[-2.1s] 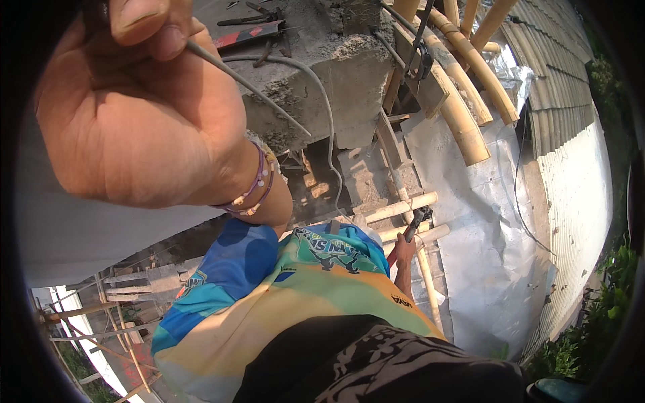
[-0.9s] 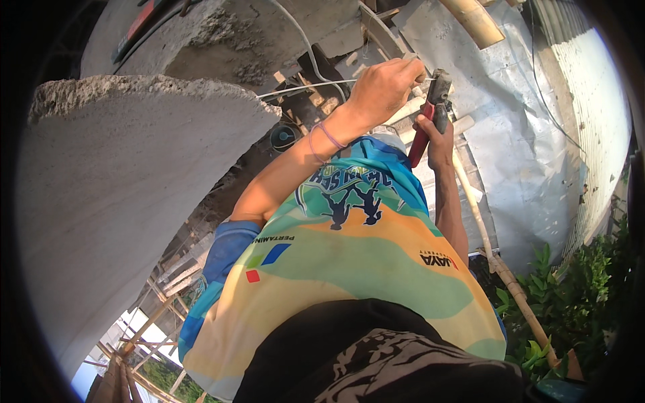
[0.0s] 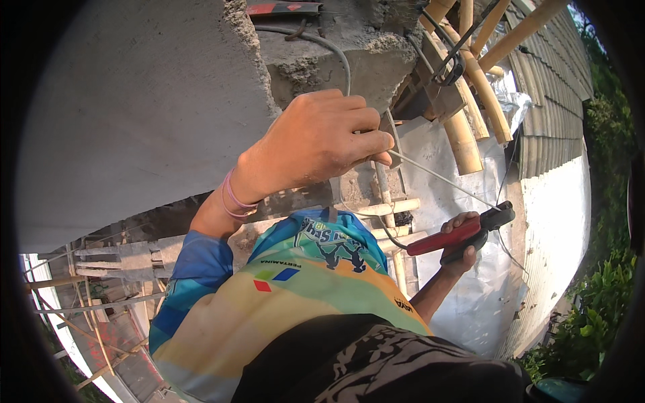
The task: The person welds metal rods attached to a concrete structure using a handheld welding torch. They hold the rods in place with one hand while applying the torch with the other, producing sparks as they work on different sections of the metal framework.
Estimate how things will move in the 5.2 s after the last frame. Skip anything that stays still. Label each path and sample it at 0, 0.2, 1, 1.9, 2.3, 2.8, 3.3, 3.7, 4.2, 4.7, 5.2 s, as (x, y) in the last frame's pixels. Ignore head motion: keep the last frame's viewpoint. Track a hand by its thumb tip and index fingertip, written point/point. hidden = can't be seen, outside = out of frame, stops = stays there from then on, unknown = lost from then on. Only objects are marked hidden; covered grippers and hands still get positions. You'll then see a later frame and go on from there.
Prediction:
red and black welding electrode holder: (466, 231) (456, 236) (455, 203) (433, 158) (435, 160) (435, 159) (436, 158) (419, 160) (432, 172) (435, 159) (436, 151)
thin gray welding rod: (420, 166) (427, 151) (470, 108) (440, 75) (443, 76) (442, 76) (442, 73) (435, 82) (445, 85) (441, 73) (441, 71)
left hand: (377, 162)/(385, 146) (392, 130)/(395, 115) (145, 68)/(120, 70) (134, 89)/(116, 89) stops
right hand: (468, 251)/(468, 214) (454, 254)/(459, 220) (414, 191)/(444, 190) (405, 141)/(421, 153) (405, 145)/(417, 159) (405, 145)/(417, 157) (410, 144)/(421, 153) (390, 145)/(410, 154) (402, 150)/(418, 159) (400, 139)/(419, 144) (405, 131)/(418, 138)

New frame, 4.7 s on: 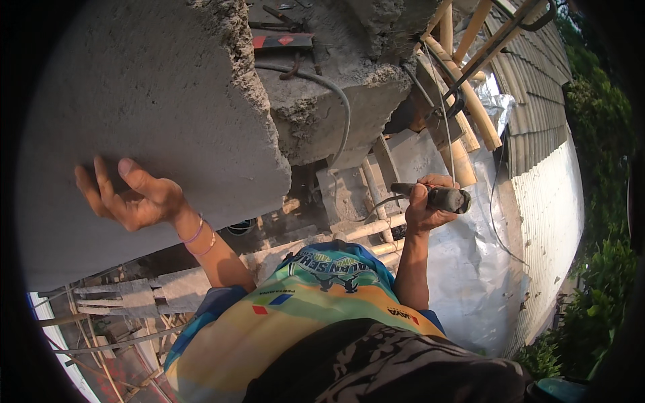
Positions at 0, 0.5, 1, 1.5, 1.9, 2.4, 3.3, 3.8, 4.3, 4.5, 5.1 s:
red and black welding electrode holder: (441, 198) (442, 190) (442, 188) (443, 185) (443, 182) (443, 179) (445, 186) (442, 179) (442, 177) stops
right hand: (409, 183)/(425, 183) (412, 174)/(423, 177) (414, 172)/(424, 177) (415, 170)/(424, 176) (413, 168)/(422, 176) (413, 165)/(421, 172) (418, 173)/(429, 173) (412, 166)/(420, 171) stops

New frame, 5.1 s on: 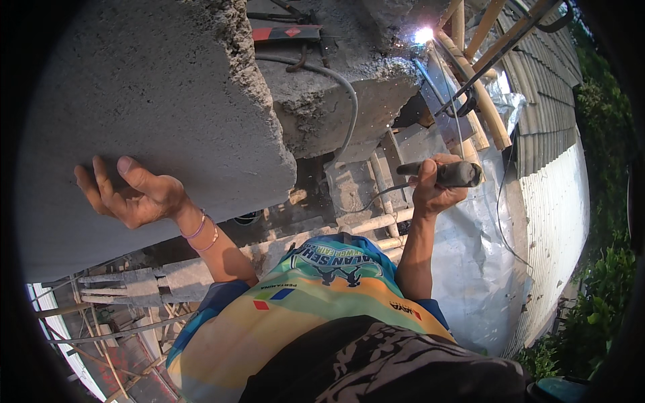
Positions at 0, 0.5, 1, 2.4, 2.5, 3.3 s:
red and black welding electrode holder: (451, 174) (452, 173) (453, 170) (282, 32) (282, 34) (224, 68)
left hand: (124, 157)/(104, 155) (124, 157)/(105, 155) (123, 158)/(102, 155) (170, 156)/(140, 143) (170, 158)/(139, 145) (144, 146)/(116, 137)
right hand: (420, 158)/(429, 167) (420, 157)/(429, 164) (421, 155)/(429, 162) outside outside (349, 183)/(343, 169)

